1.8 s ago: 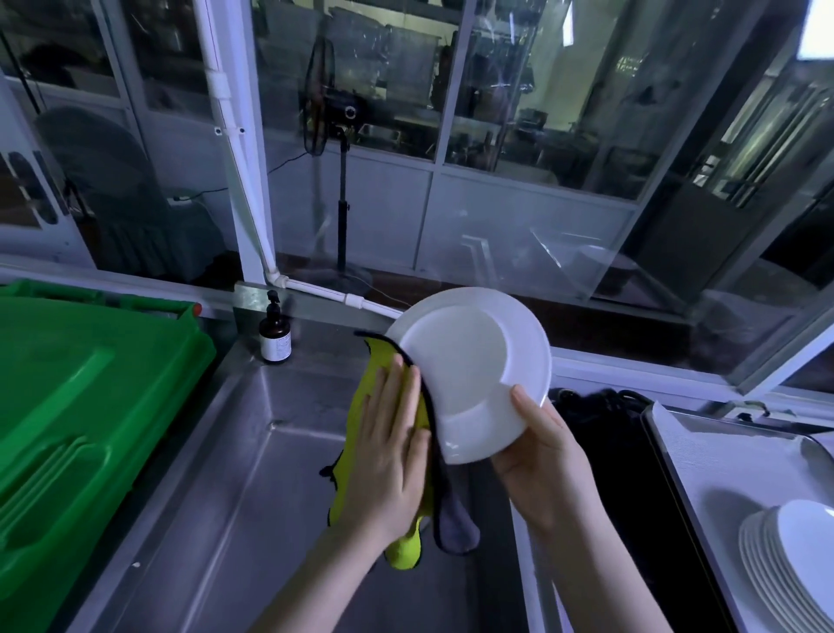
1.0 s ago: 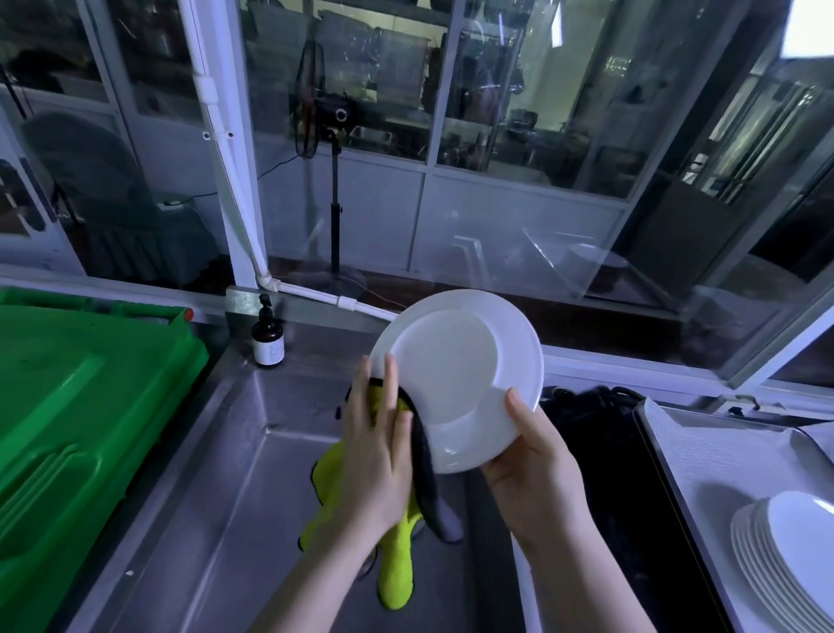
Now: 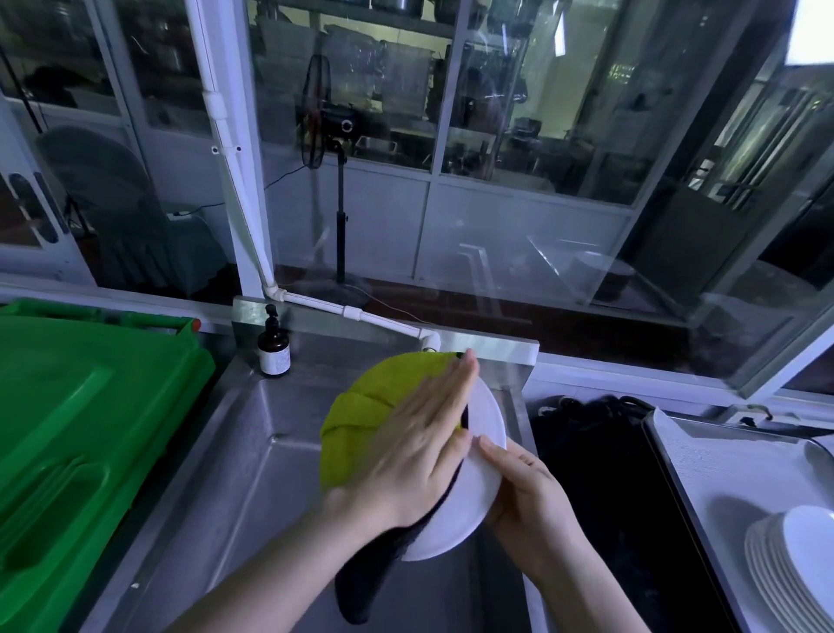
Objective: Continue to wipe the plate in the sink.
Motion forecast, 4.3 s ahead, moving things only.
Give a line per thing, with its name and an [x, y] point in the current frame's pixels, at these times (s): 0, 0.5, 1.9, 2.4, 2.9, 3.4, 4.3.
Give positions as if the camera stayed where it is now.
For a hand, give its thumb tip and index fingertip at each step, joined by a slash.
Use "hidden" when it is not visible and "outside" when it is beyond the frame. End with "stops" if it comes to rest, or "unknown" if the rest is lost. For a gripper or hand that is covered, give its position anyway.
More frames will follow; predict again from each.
white round plate: [424, 457] [441, 452] [433, 472] [457, 419] [419, 430] [415, 457] [448, 473]
yellow and dark grey cloth: [380, 450] [385, 441] [379, 502] [373, 490] [363, 513] [354, 507] [362, 573]
left hand: [465, 424]/[473, 359] [459, 466]/[476, 421] [455, 406]/[474, 369] [415, 461]/[407, 405] [393, 434]/[397, 395] [376, 431]/[380, 402] [416, 456]/[408, 430]
right hand: [469, 446]/[448, 445] [494, 434]/[465, 425] [479, 458]/[455, 456] [513, 417]/[488, 403] [463, 438]/[446, 427] [450, 473]/[434, 462] [455, 523]/[429, 494]

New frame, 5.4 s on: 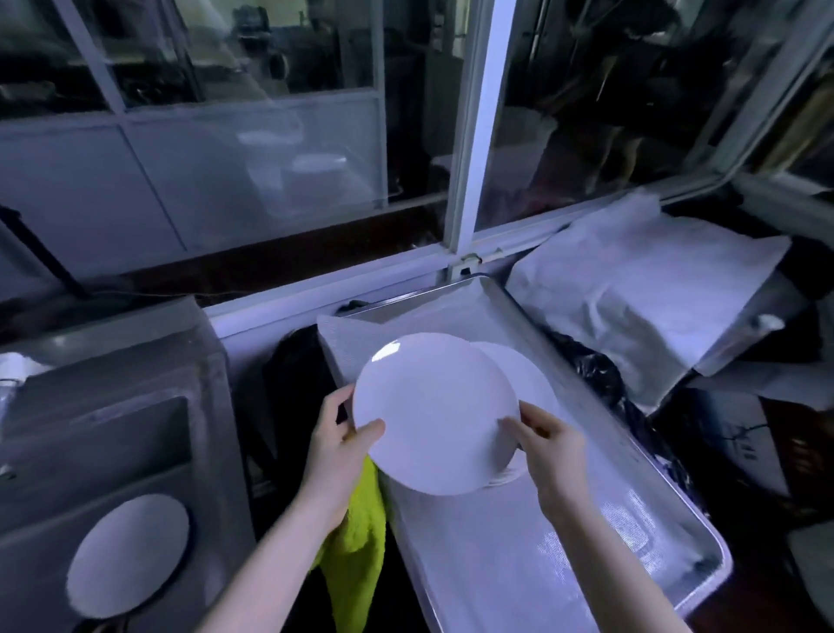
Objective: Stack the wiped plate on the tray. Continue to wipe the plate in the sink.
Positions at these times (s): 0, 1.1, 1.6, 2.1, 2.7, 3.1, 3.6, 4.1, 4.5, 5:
white round plate: [437, 412] [491, 408] stops
white round plate: [128, 555] [128, 555] [128, 555] [128, 555] [128, 555] [128, 555] [128, 551] [93, 552] [23, 594] outside
yellow and dark grey cloth: [352, 542] [381, 530] [357, 528] [79, 585] outside outside [20, 594] outside outside outside
left hand: [383, 425]/[367, 387] [432, 415]/[425, 374] [381, 411]/[384, 381] [39, 535]/outside outside outside [20, 562]/[18, 570] outside outside outside
right hand: [505, 429]/[505, 432] [550, 418]/[555, 423] [422, 440]/[424, 413] [135, 555]/[116, 538] outside [121, 548]/[150, 524] [161, 545]/[187, 540] [133, 554]/[140, 550] [83, 581]/[83, 579] outside

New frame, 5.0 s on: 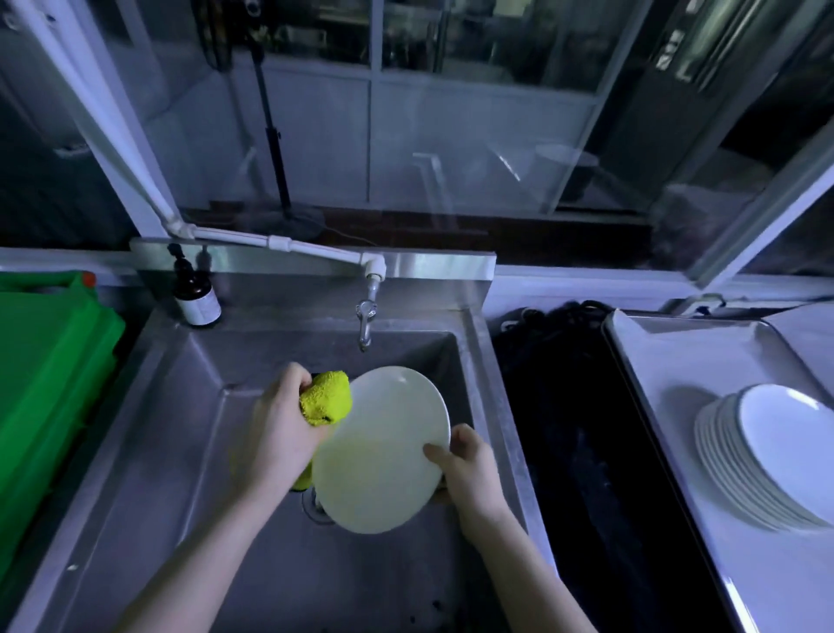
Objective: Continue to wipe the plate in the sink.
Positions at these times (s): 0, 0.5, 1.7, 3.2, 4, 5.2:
white round plate: [380, 450] [436, 415] [431, 412] [429, 407] [469, 363] [453, 421]
yellow and dark grey cloth: [321, 411] [395, 431] [383, 432] [385, 452] [398, 431] [382, 471]
left hand: [335, 410]/[307, 394] [402, 439]/[406, 408] [434, 392]/[418, 354] [443, 377]/[442, 311] [423, 419]/[432, 342] [402, 360]/[401, 295]
right hand: [427, 452]/[437, 455] [483, 439]/[497, 445] [482, 433]/[495, 435] [478, 434]/[463, 412] [516, 397]/[507, 367] [514, 391]/[495, 359]

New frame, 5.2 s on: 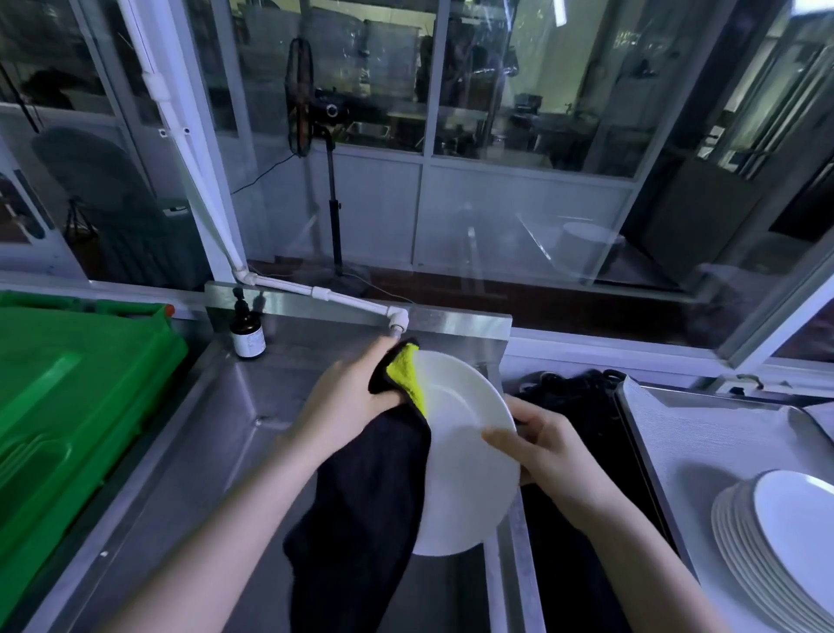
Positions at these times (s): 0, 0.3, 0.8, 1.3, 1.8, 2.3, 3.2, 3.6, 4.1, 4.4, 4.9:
white round plate: [434, 452] [439, 483] [450, 466] [443, 455] [439, 418] [450, 442] [465, 471] [436, 435] [434, 433] [438, 468] [423, 424]
left hand: [398, 395]/[402, 339] [414, 409]/[428, 388] [430, 384]/[428, 369] [400, 383]/[392, 374] [371, 367]/[359, 389] [405, 374]/[383, 384] [436, 392]/[423, 386] [381, 382]/[376, 351] [366, 396]/[359, 380] [396, 392]/[396, 363] [353, 389]/[349, 383]
right hand: [485, 427]/[470, 398] [462, 411]/[493, 439] [475, 389]/[508, 421] [484, 385]/[511, 419] [502, 394]/[494, 417] [497, 367]/[523, 414] [463, 380]/[512, 408] [495, 386]/[494, 415] [501, 388]/[505, 436] [453, 396]/[467, 410] [487, 393]/[486, 435]

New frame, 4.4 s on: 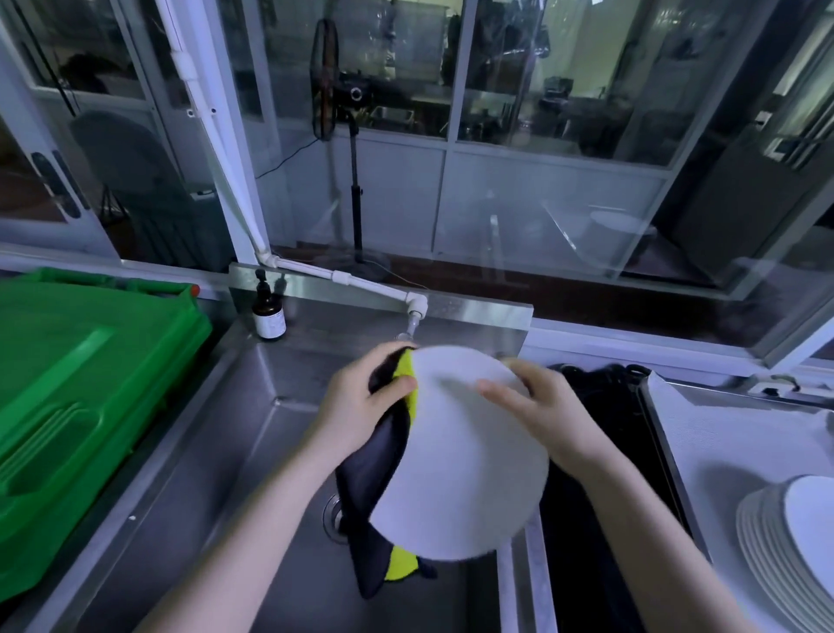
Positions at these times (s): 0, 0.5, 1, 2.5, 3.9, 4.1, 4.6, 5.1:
white round plate: [453, 453] [439, 409] [451, 426] [449, 451] [425, 411] [430, 415] [443, 421] [439, 411]
yellow and dark grey cloth: [373, 470] [373, 475] [364, 461] [363, 485] [396, 412] [391, 434] [394, 436] [368, 455]
left hand: [413, 376]/[414, 346] [370, 372]/[367, 365] [399, 361]/[404, 340] [388, 381]/[386, 387] [456, 416]/[469, 364] [422, 362]/[425, 317] [409, 353]/[413, 317] [411, 357]/[419, 318]
right hand: [471, 382]/[485, 397] [506, 380]/[503, 423] [479, 350]/[488, 385] [492, 381]/[490, 409] [468, 409]/[448, 390] [465, 415]/[445, 395] [474, 424]/[454, 400] [487, 403]/[463, 381]

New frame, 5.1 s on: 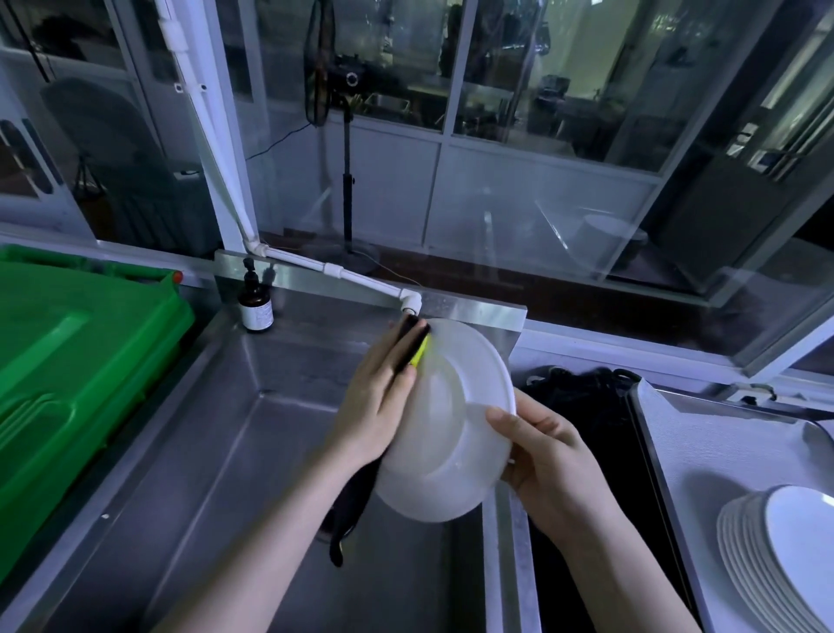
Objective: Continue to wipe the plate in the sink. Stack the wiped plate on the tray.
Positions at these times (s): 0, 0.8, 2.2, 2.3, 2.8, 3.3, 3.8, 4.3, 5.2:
white round plate: [440, 420] [475, 384] [467, 395] [456, 404] [469, 396] [463, 414] [433, 432] [573, 505] outside
yellow and dark grey cloth: [365, 463] [419, 428] [403, 453] [413, 436] [431, 427] [365, 546] [382, 564] stops
left hand: [410, 361]/[420, 320] [443, 436]/[446, 386] [438, 417]/[449, 371] [463, 426]/[474, 374] [461, 439]/[469, 383] [413, 431]/[412, 393] [396, 428]/[385, 377] [505, 494]/[502, 422] outside/[827, 555]
right hand: [491, 413]/[466, 389] [519, 384]/[504, 364] [509, 392]/[491, 377] [495, 402]/[477, 385] [505, 400]/[490, 377] [493, 418]/[478, 408] [418, 485]/[402, 448] [632, 562]/[649, 516] outside

